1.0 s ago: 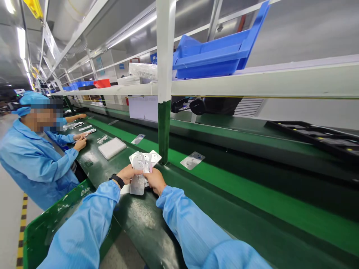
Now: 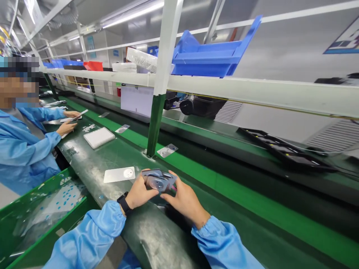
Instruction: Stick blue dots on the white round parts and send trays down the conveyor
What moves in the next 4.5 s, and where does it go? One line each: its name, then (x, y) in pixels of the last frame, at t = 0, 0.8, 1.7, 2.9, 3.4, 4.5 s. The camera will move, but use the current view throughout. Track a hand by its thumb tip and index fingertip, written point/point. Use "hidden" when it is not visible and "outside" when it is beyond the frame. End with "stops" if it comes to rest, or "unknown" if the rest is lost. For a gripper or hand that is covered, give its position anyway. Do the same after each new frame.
stack of phone back covers: (159, 182) (169, 192) (168, 186) hidden (141, 186) (141, 186)
silver phone back cover: (119, 175) (125, 173) (147, 181) hidden hidden hidden
pink tweezers: hidden hidden hidden outside (280, 258) (278, 260)
silver phone back cover: hidden hidden hidden hidden (200, 250) outside
left hand: (158, 193)/(155, 174) (126, 181)/(128, 167) (162, 197)/(158, 186) unknown
right hand: (165, 195)/(166, 175) (168, 190)/(168, 187) (165, 193)/(163, 185) outside (263, 241)/(262, 251) (254, 246)/(261, 259)

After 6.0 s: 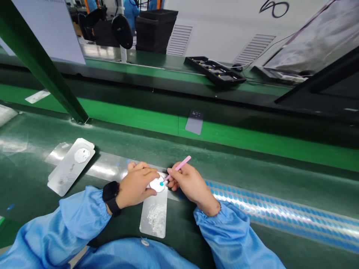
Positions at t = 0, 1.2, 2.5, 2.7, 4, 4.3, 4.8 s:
pink tweezers: (177, 169) (176, 169) (179, 166) (178, 165) (185, 164) (184, 165) (196, 167)
silver phone back cover: (154, 205) (155, 204) (159, 204) (159, 203) (135, 92) (87, 103) (87, 103)
silver phone back cover: (195, 121) (195, 121) (195, 121) (195, 121) (195, 121) (149, 101) (156, 183)
left hand: (155, 193)/(159, 180) (154, 193)/(160, 181) (151, 188)/(158, 186) (150, 188)/(159, 185) (142, 106)/(138, 102) (146, 109)/(144, 105) (146, 177)/(149, 172)
right hand: (164, 168)/(169, 174) (164, 169)/(169, 173) (166, 166)/(171, 170) (165, 166)/(170, 169) (178, 160)/(178, 165) (178, 159)/(178, 164) (183, 167)/(187, 172)

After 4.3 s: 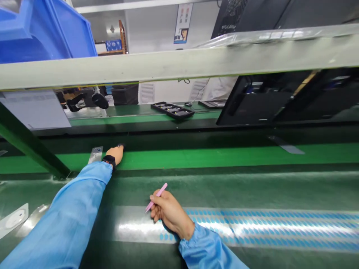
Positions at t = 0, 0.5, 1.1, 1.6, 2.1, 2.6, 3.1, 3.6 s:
pink tweezers: (156, 197) (170, 197) (169, 199) (156, 200) stops
silver phone back cover: (119, 148) (127, 228) (134, 250) (137, 254) stops
left hand: (124, 151)/(121, 148) (125, 221)/(130, 215) (137, 234)/(138, 216) (144, 244)/(143, 221) (143, 244)/(144, 222) (143, 244)/(144, 223) (141, 240)/(146, 231) (141, 239)/(146, 230)
right hand: (148, 193)/(153, 198) (161, 200)/(165, 204) (158, 201)/(164, 206) (145, 203)/(153, 210) (145, 205)/(150, 212) (146, 206)/(150, 213) (147, 206)/(149, 211) (146, 205)/(150, 209)

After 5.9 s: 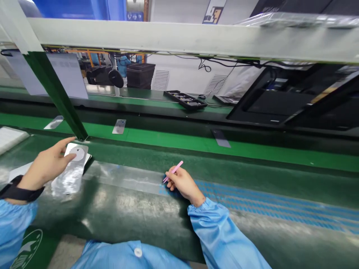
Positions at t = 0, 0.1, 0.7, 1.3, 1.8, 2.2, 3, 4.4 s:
pink tweezers: (173, 172) (172, 172) (175, 169) (163, 176) (163, 178) (163, 177) (165, 173) (184, 167)
silver phone back cover: hidden hidden (144, 215) (147, 222) (145, 221) (143, 220) (138, 219) (129, 129)
right hand: (162, 172)/(167, 176) (162, 173)/(167, 175) (162, 170)/(167, 177) (153, 178)/(157, 184) (154, 179)/(156, 185) (154, 180)/(156, 184) (154, 172)/(159, 179) (180, 160)/(178, 169)

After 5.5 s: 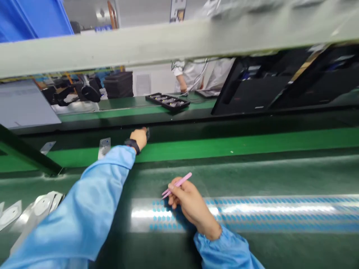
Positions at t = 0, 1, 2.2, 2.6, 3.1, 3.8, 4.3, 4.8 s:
pink tweezers: (177, 185) (161, 205) (145, 201) (145, 202) (145, 201) (145, 201) (146, 200) (147, 199)
silver phone back cover: (146, 134) (119, 248) (126, 252) stops
left hand: (148, 138)/(146, 135) (129, 231)/(131, 212) (137, 244)/(135, 219) (136, 243)/(135, 219) (136, 243)/(134, 224) (134, 240)/(136, 229) stops
right hand: (166, 183)/(170, 189) (152, 209)/(157, 211) (136, 205)/(139, 212) (136, 206)/(139, 211) (136, 206)/(139, 211) (135, 206)/(139, 210) (134, 201)/(142, 205) (134, 201)/(142, 206)

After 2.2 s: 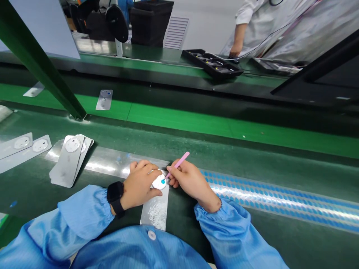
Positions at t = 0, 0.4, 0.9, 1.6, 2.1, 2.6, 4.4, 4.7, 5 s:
pink tweezers: (177, 165) (177, 166) (176, 166) (177, 166) (181, 165) (182, 164) (215, 166) (200, 165) (194, 156)
silver phone back cover: (155, 200) (155, 200) (155, 200) (155, 199) (155, 199) (156, 200) (131, 101) stops
silver phone back cover: hidden hidden hidden hidden hidden hidden (59, 156) (143, 180) (155, 186)
left hand: (161, 196)/(161, 177) (161, 195)/(161, 177) (160, 195)/(159, 181) (159, 193)/(161, 185) (159, 193)/(161, 184) (159, 193)/(161, 185) (56, 135)/(55, 122) (144, 165)/(148, 153) (155, 177)/(161, 166)
right hand: (166, 167)/(169, 173) (165, 167)/(169, 172) (166, 167)/(169, 172) (166, 167)/(169, 171) (170, 163)/(173, 168) (170, 163)/(173, 169) (200, 163)/(203, 167) (187, 162)/(190, 167) (182, 155)/(186, 160)

